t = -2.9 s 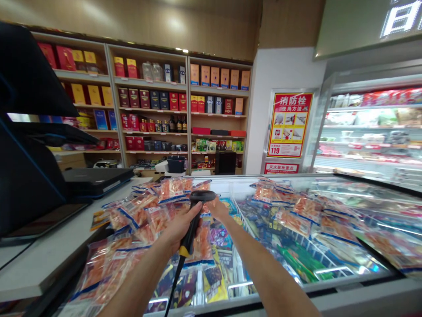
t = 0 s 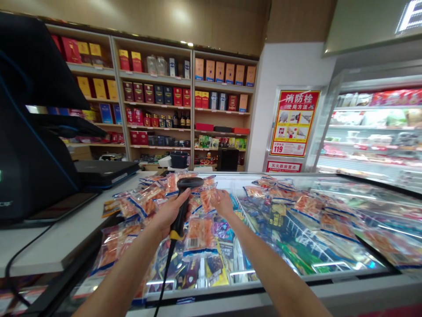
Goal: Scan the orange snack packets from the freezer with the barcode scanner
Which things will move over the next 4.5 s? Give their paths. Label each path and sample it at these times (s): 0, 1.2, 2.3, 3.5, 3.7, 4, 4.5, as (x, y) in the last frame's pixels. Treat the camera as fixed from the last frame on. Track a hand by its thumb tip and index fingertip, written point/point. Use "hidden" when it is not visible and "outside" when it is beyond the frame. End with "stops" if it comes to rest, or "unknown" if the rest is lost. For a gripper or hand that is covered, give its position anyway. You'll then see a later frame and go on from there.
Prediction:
black and yellow barcode scanner: (183, 203) (216, 205) (219, 208) (228, 206) (228, 205) (230, 207) (188, 199)
orange snack packet: (255, 192) hidden (251, 201) hidden hidden hidden (242, 188)
left hand: (192, 190)/(191, 199) (223, 193)/(223, 202) (228, 194)/(226, 204) (235, 192)/(236, 203) (236, 191)/(237, 203) (239, 193)/(238, 205) (198, 186)/(197, 197)

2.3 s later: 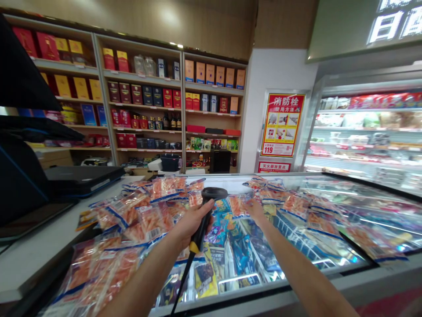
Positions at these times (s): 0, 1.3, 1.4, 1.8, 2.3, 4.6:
black and yellow barcode scanner: (205, 215) (213, 212) (214, 212) (215, 214) (171, 207) (212, 208)
orange snack packet: (239, 204) hidden hidden hidden (229, 192) hidden
left hand: (214, 200)/(213, 210) (220, 197)/(222, 209) (221, 197)/(223, 209) (224, 198)/(224, 211) (181, 192)/(181, 205) (220, 197)/(219, 208)

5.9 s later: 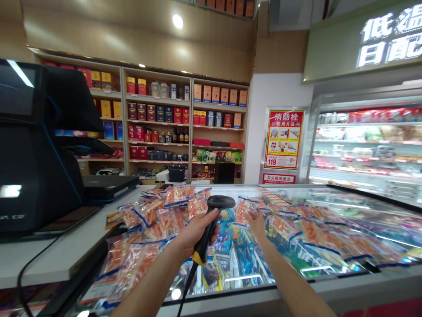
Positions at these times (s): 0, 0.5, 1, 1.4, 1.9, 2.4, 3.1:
black and yellow barcode scanner: (211, 224) (217, 225) (183, 216) (148, 224) (139, 223) (168, 217) (209, 223)
orange snack packet: (246, 211) (246, 210) (239, 200) (207, 199) (195, 193) hidden hidden
left hand: (218, 207)/(220, 219) (224, 209)/(225, 222) (193, 202)/(192, 213) (160, 207)/(159, 217) (151, 206)/(151, 216) (176, 203)/(176, 215) (218, 210)/(218, 219)
right hand: (247, 212)/(254, 207) (245, 211)/(252, 204) (241, 201)/(248, 196) (209, 199)/(217, 192) (201, 193)/(208, 184) (213, 198)/(215, 191) (266, 226)/(260, 222)

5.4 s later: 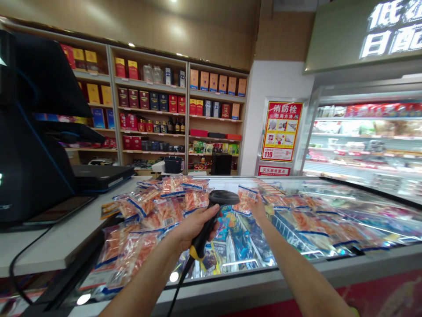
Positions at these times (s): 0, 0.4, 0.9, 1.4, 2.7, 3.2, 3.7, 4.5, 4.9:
black and yellow barcode scanner: (211, 219) (179, 210) (143, 216) (137, 217) (212, 213) (208, 216) (211, 223) (190, 213) (193, 214)
orange snack packet: (247, 200) (234, 194) (195, 201) (188, 212) (196, 199) (196, 199) (196, 199) hidden hidden
orange snack packet: hidden hidden (249, 195) (249, 195) (254, 193) (254, 194) (254, 197) (231, 204) (226, 201)
left hand: (219, 205)/(220, 217) (189, 197)/(187, 209) (155, 199)/(155, 210) (148, 200)/(149, 210) (221, 201)/(219, 212) (217, 203)/(215, 213) (220, 209)/(219, 219) (199, 200)/(198, 210) (202, 201)/(200, 212)
right hand: (249, 200)/(251, 195) (240, 193)/(243, 189) (200, 199)/(207, 190) (192, 208)/(195, 198) (255, 205)/(252, 199) unknown

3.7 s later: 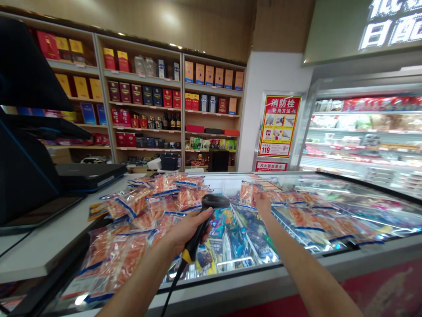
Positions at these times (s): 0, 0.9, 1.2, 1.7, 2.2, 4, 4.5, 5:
black and yellow barcode scanner: (203, 224) (180, 214) (184, 215) (192, 214) (210, 211) (220, 223) (210, 223) (180, 221)
orange snack packet: (250, 194) (227, 201) (221, 199) (215, 198) hidden hidden hidden hidden
left hand: (213, 209)/(212, 220) (190, 200)/(190, 210) (193, 201)/(191, 212) (201, 199)/(200, 211) (218, 198)/(217, 209) (229, 208)/(228, 220) (220, 209)/(219, 221) (191, 205)/(188, 217)
right hand: (255, 193)/(254, 194) (234, 198)/(235, 198) (227, 200)/(231, 193) (220, 202)/(217, 197) (253, 199)/(254, 192) unknown

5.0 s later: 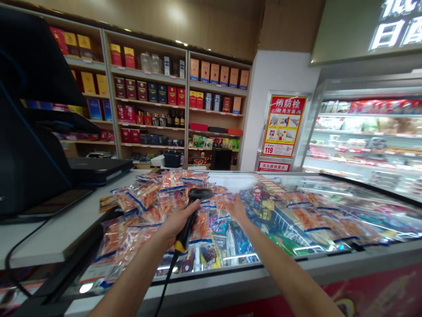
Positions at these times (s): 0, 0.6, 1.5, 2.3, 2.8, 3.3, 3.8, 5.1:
black and yellow barcode scanner: (191, 215) (210, 214) (231, 214) (219, 213) (226, 212) (228, 211) (238, 214) (219, 203)
orange snack packet: (224, 205) (233, 208) stops
orange snack packet: hidden hidden (277, 215) (266, 204) (259, 197) (259, 197) (259, 195) hidden
left hand: (201, 200)/(198, 211) (220, 201)/(217, 213) (241, 202)/(237, 212) (229, 200)/(226, 211) (235, 198)/(234, 210) (237, 197)/(237, 211) (245, 199)/(247, 213) (227, 188)/(228, 199)
right hand: (224, 201)/(235, 194) (236, 201)/(241, 194) (276, 209)/(279, 205) unknown

